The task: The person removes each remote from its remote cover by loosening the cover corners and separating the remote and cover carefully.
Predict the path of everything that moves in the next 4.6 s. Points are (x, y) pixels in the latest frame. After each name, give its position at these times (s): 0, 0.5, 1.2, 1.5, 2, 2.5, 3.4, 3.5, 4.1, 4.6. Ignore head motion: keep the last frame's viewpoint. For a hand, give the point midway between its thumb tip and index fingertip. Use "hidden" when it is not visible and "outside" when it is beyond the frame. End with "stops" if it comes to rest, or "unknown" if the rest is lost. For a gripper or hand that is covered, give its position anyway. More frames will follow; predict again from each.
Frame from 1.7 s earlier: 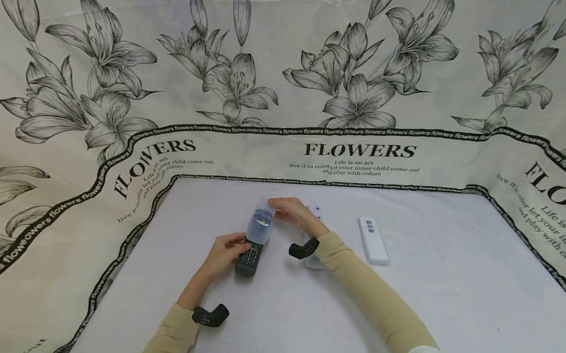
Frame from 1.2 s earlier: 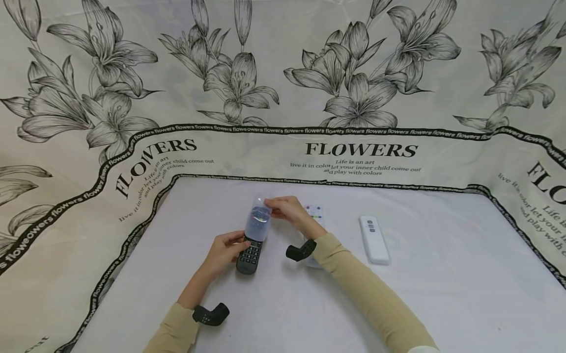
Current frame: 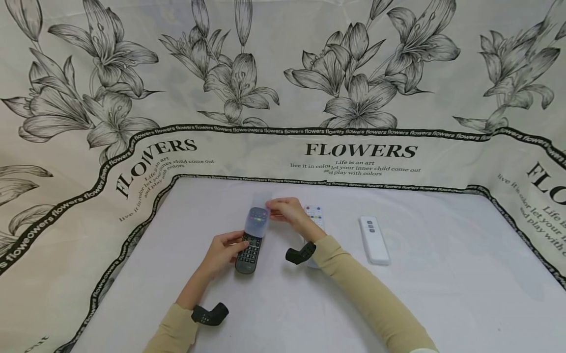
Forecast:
black remote control: (252, 243) (253, 246) (255, 248) (254, 249) (252, 251) (246, 238) (238, 227) stops
translucent silicone remote cover: (258, 215) (262, 213) (264, 210) (265, 209) (265, 206) (266, 208) (264, 227) stops
left hand: (256, 237) (258, 240) (259, 242) (259, 243) (258, 244) (252, 234) (243, 222) (242, 222) (239, 223) (238, 223)
right hand: (277, 204) (279, 202) (281, 202) (281, 201) (282, 196) (282, 199) (280, 214) (279, 215) (277, 217) (278, 219)

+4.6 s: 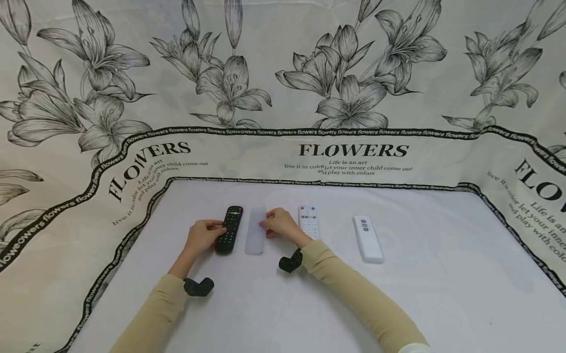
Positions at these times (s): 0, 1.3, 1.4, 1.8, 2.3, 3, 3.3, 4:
long white remote in a clear cover: (310, 229) (310, 229) (310, 229) (310, 229) (310, 229) (321, 235) (319, 234) (321, 230)
left hand: (232, 225) (290, 235) (294, 233) (302, 229) (307, 226) stops
right hand: (272, 220) (310, 214) (314, 215) (331, 215) (332, 220) (327, 223) stops

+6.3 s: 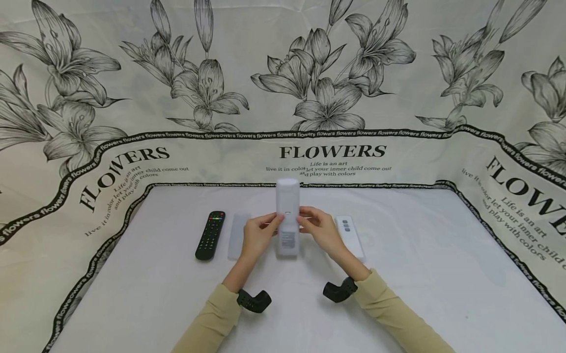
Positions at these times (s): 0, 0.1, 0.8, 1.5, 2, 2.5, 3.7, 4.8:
long white remote in a clear cover: (287, 219) (287, 220) (290, 231) (290, 244) stops
left hand: (290, 214) (290, 215) (291, 226) (291, 237) (290, 239) (287, 223) (291, 216) (290, 211)
right hand: (305, 213) (306, 213) (308, 221) (308, 234) (307, 237) (312, 223) (303, 217) (300, 211)

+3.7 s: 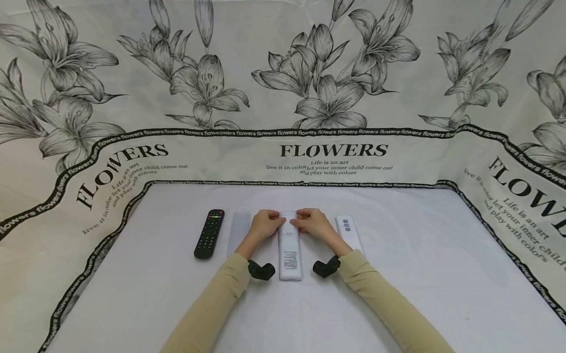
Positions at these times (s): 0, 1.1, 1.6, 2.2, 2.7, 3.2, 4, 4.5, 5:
long white remote in a clear cover: (289, 245) (289, 244) (289, 244) (288, 243) (289, 243) (291, 241) (291, 235) (290, 230) (290, 228)
left hand: (291, 215) (290, 210) (288, 208) (286, 208) (285, 205) (285, 202) (285, 195) stops
right hand: (303, 216) (300, 210) (303, 208) (301, 206) (303, 203) (305, 198) (306, 190) stops

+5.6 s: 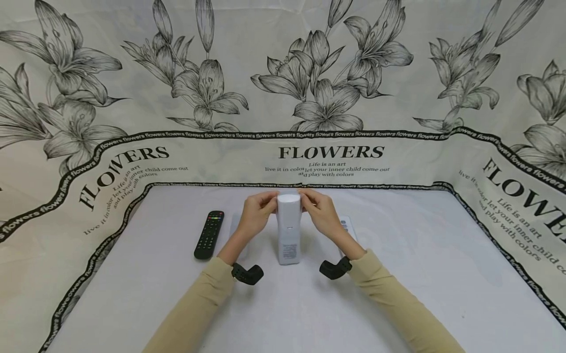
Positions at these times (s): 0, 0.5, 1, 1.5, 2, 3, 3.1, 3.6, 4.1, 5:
left hand: (288, 196) (287, 199) (287, 204) (290, 210) (289, 214) (292, 220) stops
right hand: (306, 193) (306, 195) (308, 204) (311, 206) (308, 214) (312, 218) (312, 217) (313, 219) stops

